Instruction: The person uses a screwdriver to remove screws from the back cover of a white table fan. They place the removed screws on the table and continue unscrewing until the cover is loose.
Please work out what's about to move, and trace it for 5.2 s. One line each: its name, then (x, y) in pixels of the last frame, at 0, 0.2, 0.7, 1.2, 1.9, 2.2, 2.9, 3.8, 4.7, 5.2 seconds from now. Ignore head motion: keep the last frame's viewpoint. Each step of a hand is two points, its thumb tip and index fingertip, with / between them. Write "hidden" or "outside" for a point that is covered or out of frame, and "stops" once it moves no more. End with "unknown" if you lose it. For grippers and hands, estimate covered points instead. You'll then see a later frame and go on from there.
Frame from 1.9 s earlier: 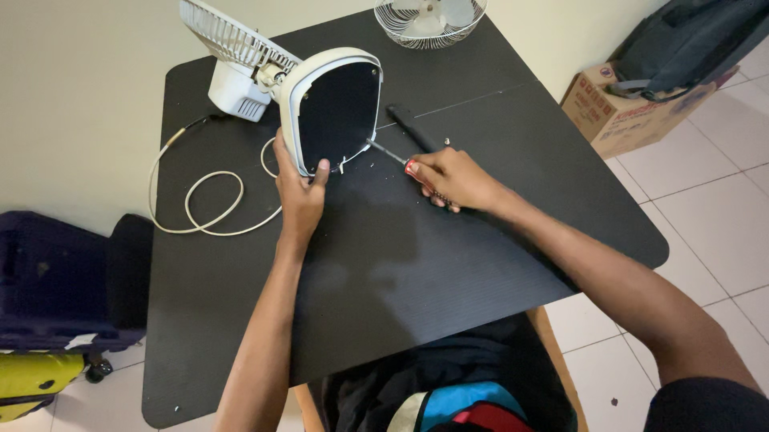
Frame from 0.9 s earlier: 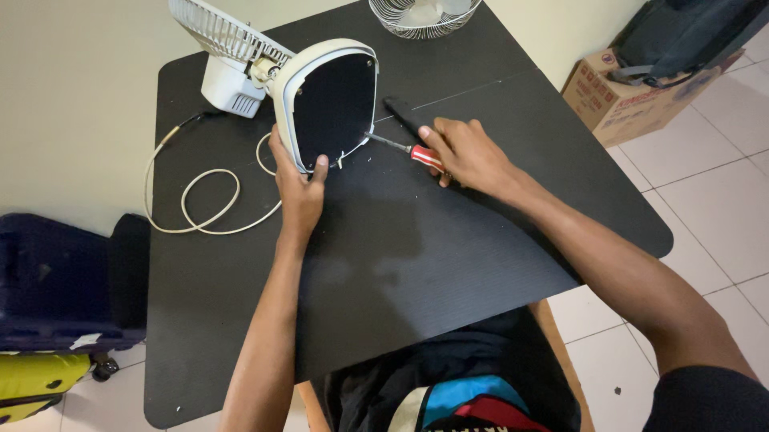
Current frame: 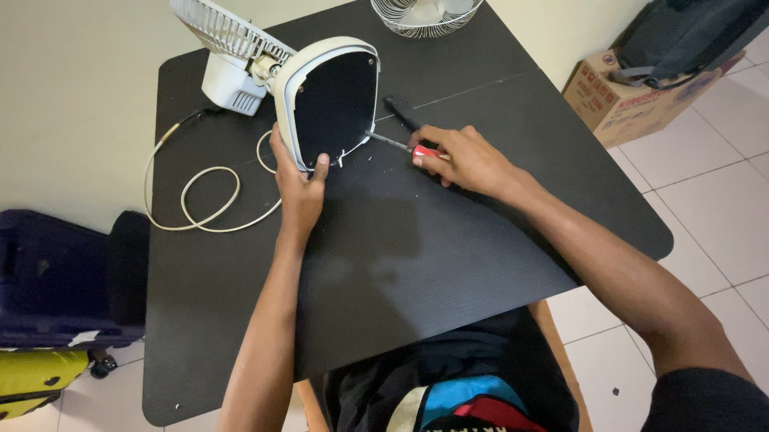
right hand: (414, 160)/(413, 151) (413, 159)/(412, 149) (424, 137)/(412, 144) (418, 152)/(408, 167) (410, 157)/(408, 180) (409, 167)/(417, 181) (403, 166)/(413, 149) (417, 159)/(400, 137) (426, 136)/(399, 133) (414, 168)/(404, 134)

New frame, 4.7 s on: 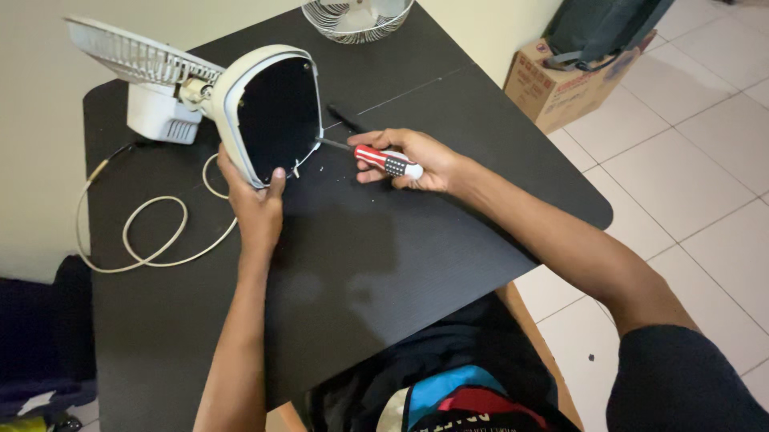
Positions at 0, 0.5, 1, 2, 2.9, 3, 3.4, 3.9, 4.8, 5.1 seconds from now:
right hand: (376, 142)/(350, 142) (369, 175)/(355, 142) (389, 140)/(369, 144) (374, 168)/(381, 152) (377, 170)/(375, 145) (373, 171)/(372, 145) (363, 172)/(355, 130) (387, 127)/(368, 157) (379, 175)/(360, 141) (378, 155)/(363, 152)

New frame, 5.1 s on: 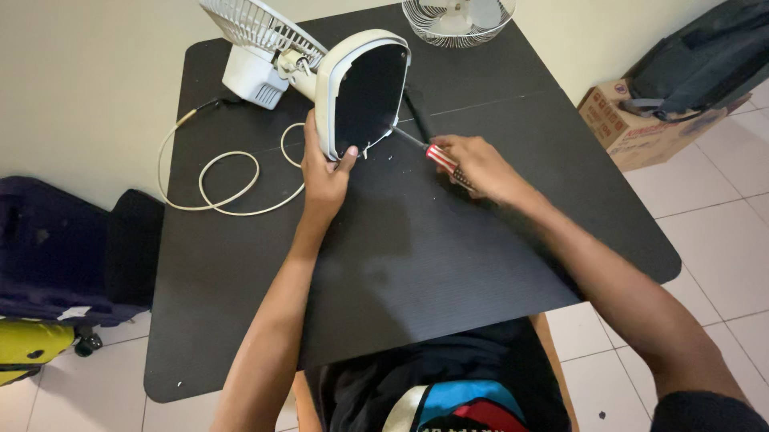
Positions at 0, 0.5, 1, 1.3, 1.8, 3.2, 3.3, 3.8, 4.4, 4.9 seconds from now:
flag-patterned screwdriver: (437, 156) (440, 151) (442, 157) (441, 149) (441, 152) (444, 147) (446, 147) (448, 141) (446, 150) (445, 150)
right hand: (449, 148)/(433, 143) (445, 141)/(422, 158) (441, 171)/(440, 146) (433, 148)/(444, 137) (460, 146)/(444, 162) (451, 148)/(444, 127) (459, 153)/(446, 135) (458, 159)/(450, 138) (447, 165)/(451, 145) (442, 160)/(438, 128)

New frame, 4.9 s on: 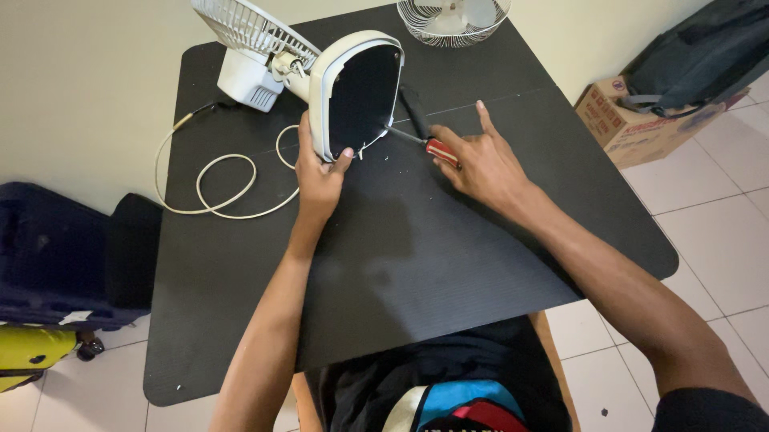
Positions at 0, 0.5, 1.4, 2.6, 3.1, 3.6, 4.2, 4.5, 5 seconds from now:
right hand: (437, 161)/(433, 129) (437, 163)/(431, 133) (434, 163)/(429, 99) (453, 134)/(438, 152) (439, 165)/(431, 133) (448, 145)/(452, 130) (447, 150)/(454, 136) (461, 141)/(443, 147) (451, 160)/(442, 145)

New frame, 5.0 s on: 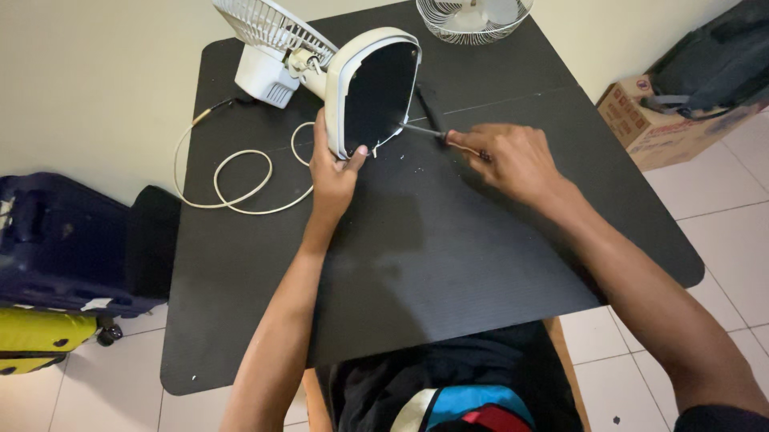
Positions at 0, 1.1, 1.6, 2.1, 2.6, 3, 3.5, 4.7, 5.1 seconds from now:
flag-patterned screwdriver: (454, 139) (455, 141) (452, 144) (454, 143) (455, 144) (456, 152) (451, 173) (425, 176) (420, 186)
small metal screw: hidden hidden hidden hidden hidden (403, 142) (389, 184) hidden hidden
left hand: (364, 148)/(329, 104) (366, 146)/(329, 103) (364, 147)/(328, 104) (363, 149)/(328, 104) (362, 148)/(327, 105) (366, 149)/(330, 106) (365, 149)/(327, 106) (360, 212)/(346, 193) (366, 194)/(356, 193)
right hand: (468, 159)/(459, 143) (470, 146)/(468, 108) (461, 137)/(463, 143) (467, 139)/(465, 125) (465, 134)/(464, 135) (459, 159)/(464, 127) (462, 177)/(457, 167) (430, 182)/(434, 169) (425, 201)/(435, 182)

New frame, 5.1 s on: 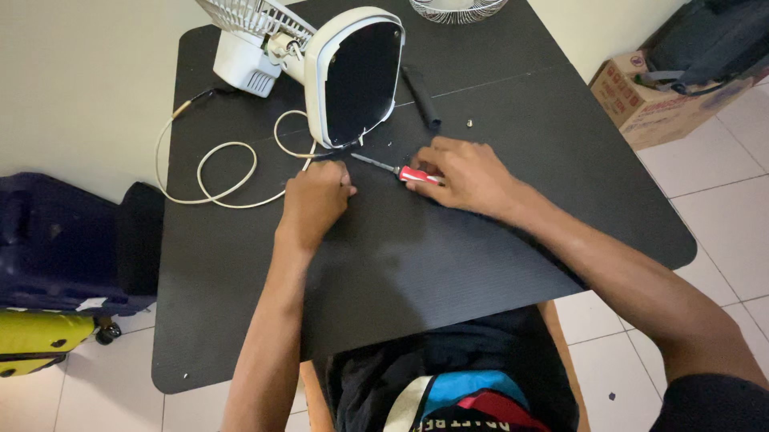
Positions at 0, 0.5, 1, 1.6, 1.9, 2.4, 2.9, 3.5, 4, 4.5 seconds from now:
left hand: (354, 184)/(343, 183) (401, 170)/(403, 167) (405, 166)/(415, 167) (412, 165)/(408, 139) (418, 177)/(406, 151) (440, 213)/(444, 157) (445, 207)/(445, 160) (445, 202)/(446, 160) (440, 198)/(448, 165) (407, 182)/(425, 142)
right hand: (415, 189)/(425, 170) (420, 178)/(416, 155) (415, 173)/(412, 163) (464, 104)/(472, 101) (460, 121)/(467, 114) (466, 127)/(467, 119) (491, 123)/(481, 115) (497, 120)/(485, 110) (490, 120)/(483, 115) (437, 149)/(437, 140)

